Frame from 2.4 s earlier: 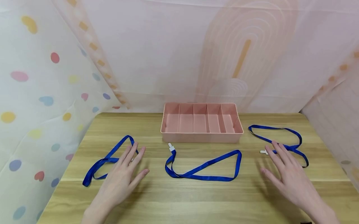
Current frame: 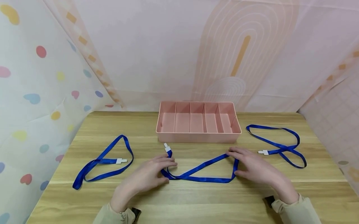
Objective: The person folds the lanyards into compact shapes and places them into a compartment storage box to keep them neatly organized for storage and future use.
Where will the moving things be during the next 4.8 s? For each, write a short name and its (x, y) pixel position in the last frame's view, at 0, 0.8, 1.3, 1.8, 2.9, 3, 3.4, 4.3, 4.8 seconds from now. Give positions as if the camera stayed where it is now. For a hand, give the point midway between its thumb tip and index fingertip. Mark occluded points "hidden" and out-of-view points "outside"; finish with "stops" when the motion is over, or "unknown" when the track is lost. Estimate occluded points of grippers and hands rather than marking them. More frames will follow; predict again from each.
blue lanyard with white clip: (197, 169) (199, 173) (196, 168) (196, 168) (202, 151) (202, 151) (203, 152) (209, 148) (211, 152)
left hand: (165, 171) (160, 169) (157, 171) (154, 167) (155, 160) (155, 160) (155, 159) (158, 161) (161, 164)
right hand: (221, 161) (224, 167) (229, 166) (229, 169) (249, 139) (249, 140) (252, 138) (264, 130) (271, 127)

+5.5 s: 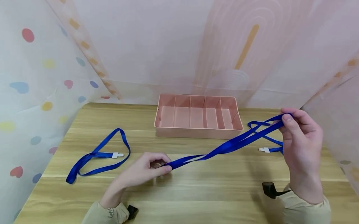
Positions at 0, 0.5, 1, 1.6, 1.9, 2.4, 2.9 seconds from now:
blue lanyard with white clip: (217, 151) (221, 147) (231, 140) (230, 139) (228, 144) (224, 138) hidden
left hand: (164, 168) (169, 168) (187, 161) (187, 158) (187, 155) (180, 152) unknown
right hand: (274, 114) (273, 109) (287, 108) (297, 108) (293, 109) (288, 109) unknown

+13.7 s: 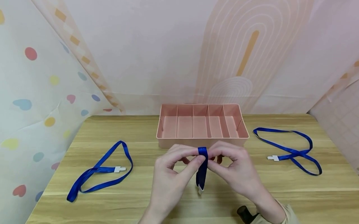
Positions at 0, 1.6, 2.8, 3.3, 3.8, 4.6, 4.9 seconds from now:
blue lanyard with white clip: (202, 164) (211, 152) (221, 143) (221, 143) (221, 145) (219, 149) (218, 148)
left hand: (195, 155) (194, 144) (212, 154) (211, 155) (213, 157) (211, 158) (209, 156)
right hand: (196, 160) (205, 154) (217, 139) (218, 139) (217, 135) (216, 138) (214, 137)

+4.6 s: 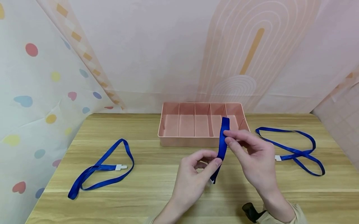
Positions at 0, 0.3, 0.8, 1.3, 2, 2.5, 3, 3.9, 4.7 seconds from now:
blue lanyard with white clip: (222, 149) (221, 148) (220, 149) (219, 151) (212, 155) (210, 154) (205, 160) (204, 163) (201, 165)
left hand: (213, 157) (211, 156) (211, 156) (211, 156) (205, 153) (203, 152) (199, 150) (199, 149) (196, 147)
right hand: (219, 137) (217, 136) (216, 137) (213, 137) (204, 145) (202, 149) unknown

